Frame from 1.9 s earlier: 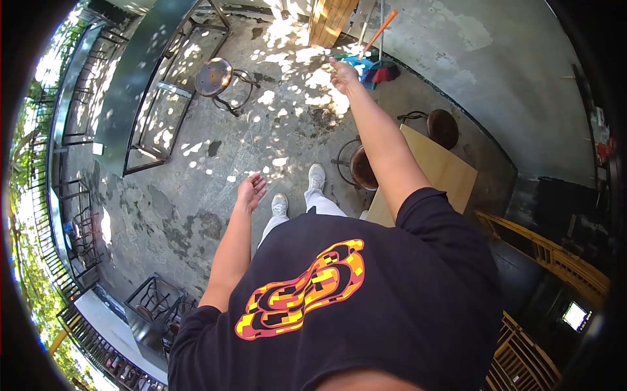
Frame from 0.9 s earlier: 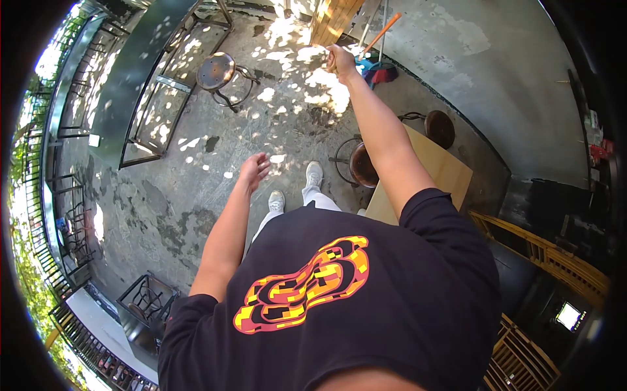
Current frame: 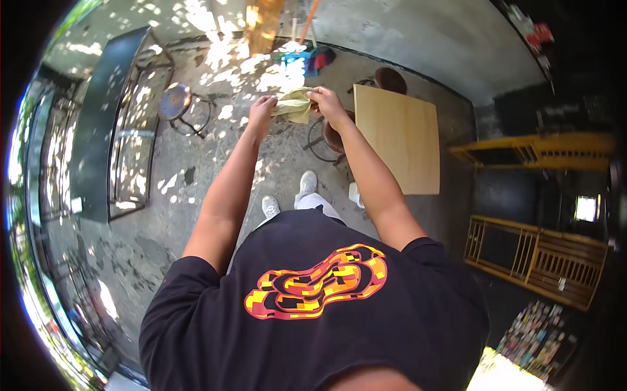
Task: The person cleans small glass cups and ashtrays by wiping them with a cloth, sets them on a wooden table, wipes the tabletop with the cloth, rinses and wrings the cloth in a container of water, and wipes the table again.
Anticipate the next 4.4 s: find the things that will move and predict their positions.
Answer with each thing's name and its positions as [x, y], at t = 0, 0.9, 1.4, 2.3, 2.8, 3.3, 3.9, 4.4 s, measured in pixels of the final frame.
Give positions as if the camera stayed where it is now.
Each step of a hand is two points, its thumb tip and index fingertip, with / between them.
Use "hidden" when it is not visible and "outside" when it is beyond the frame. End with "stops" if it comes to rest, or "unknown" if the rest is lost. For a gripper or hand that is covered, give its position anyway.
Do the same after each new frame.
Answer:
pale yellow cloth: [293, 105] [431, 217] [393, 203] [372, 204] [351, 188] [252, 120] [225, 106] hidden
left hand: [276, 97]/[278, 98] [413, 185]/[412, 192] [382, 206]/[379, 212] [364, 216]/[363, 219] [322, 181]/[320, 189] [242, 107]/[260, 106] [211, 92]/[223, 93] [243, 103]/[243, 97]
right hand: [309, 94]/[306, 95] [445, 214]/[437, 208] [389, 205]/[389, 203] [371, 204]/[369, 204] [359, 183]/[357, 181] [256, 121]/[258, 112] [227, 113]/[232, 112] [248, 89]/[227, 102]

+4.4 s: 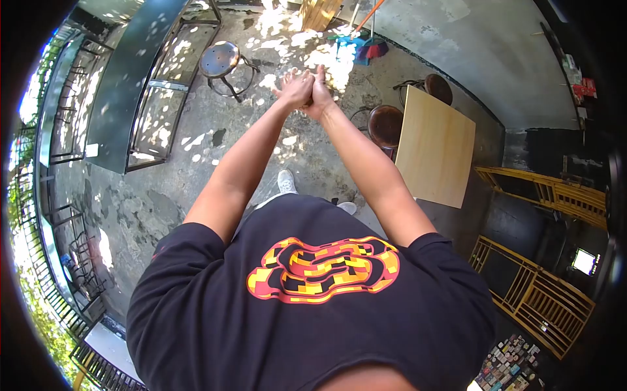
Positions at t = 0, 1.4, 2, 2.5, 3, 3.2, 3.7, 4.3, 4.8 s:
pale yellow cloth: hidden hidden [339, 92] [363, 109] [411, 154] [419, 171] [437, 197] [440, 197] [439, 178]
left hand: [312, 78]/[309, 71] [284, 87]/[295, 94] [331, 89]/[336, 92] [346, 110]/[352, 109] [398, 138]/[406, 139] [421, 158]/[425, 157] [431, 188]/[429, 185] [437, 198]/[436, 188] [440, 192]/[437, 187]
right hand: [325, 65]/[296, 72] [335, 55]/[334, 64] [341, 75]/[328, 79] [396, 97]/[379, 93] [440, 156]/[428, 159] [437, 176]/[427, 172] [441, 205]/[439, 200] [446, 204]/[446, 201] [436, 188]/[419, 184]

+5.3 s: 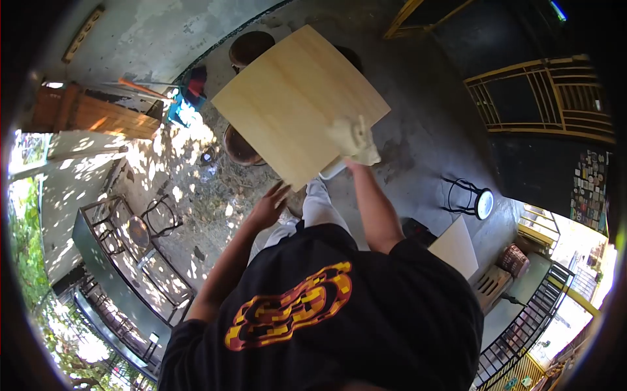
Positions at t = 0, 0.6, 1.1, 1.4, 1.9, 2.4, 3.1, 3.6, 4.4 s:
pale yellow cloth: [355, 140] [291, 152] [343, 106] [320, 72] [261, 161] [288, 61] [276, 188] [214, 305] [180, 333]
left hand: [285, 203]/[288, 188] [271, 203]/[271, 200] [259, 188]/[262, 191] [267, 203]/[270, 206] [259, 197]/[261, 200] [265, 209]/[270, 210] [228, 244]/[235, 232] [206, 334]/[202, 327] [194, 361]/[197, 352]
right hand: [352, 133]/[350, 130] [298, 138]/[299, 129] [327, 92]/[328, 88] [329, 55]/[328, 50] [250, 146]/[249, 141] [268, 62]/[270, 54] [251, 186]/[250, 196] [203, 326]/[204, 333] [170, 353]/[173, 356]

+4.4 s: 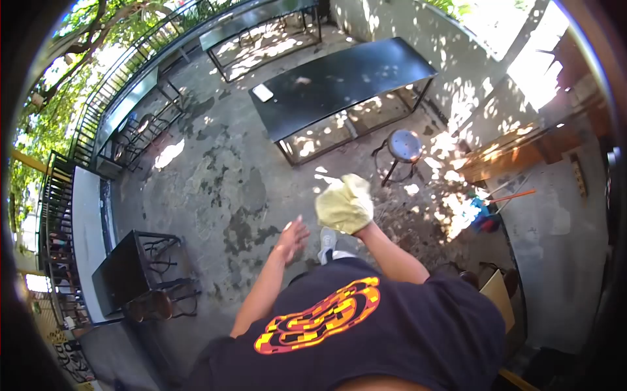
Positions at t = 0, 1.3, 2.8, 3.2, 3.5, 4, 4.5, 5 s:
pale yellow cloth: [344, 204] [292, 104] [398, 104] [341, 85] [332, 76] [341, 64] [343, 58] [342, 52]
left hand: [300, 216]/[303, 217] [262, 121]/[255, 120] [303, 107]/[303, 109] [326, 87]/[321, 80] [325, 71]/[324, 73] [334, 52]/[331, 56] [335, 45]/[332, 46] [335, 40]/[331, 42]
right hand: [347, 195]/[332, 190] [323, 107]/[329, 111] [393, 104]/[394, 106] [346, 74]/[343, 74] [331, 60]/[331, 61] [352, 52]/[350, 53] [355, 47]/[355, 45] [352, 48]/[352, 50]

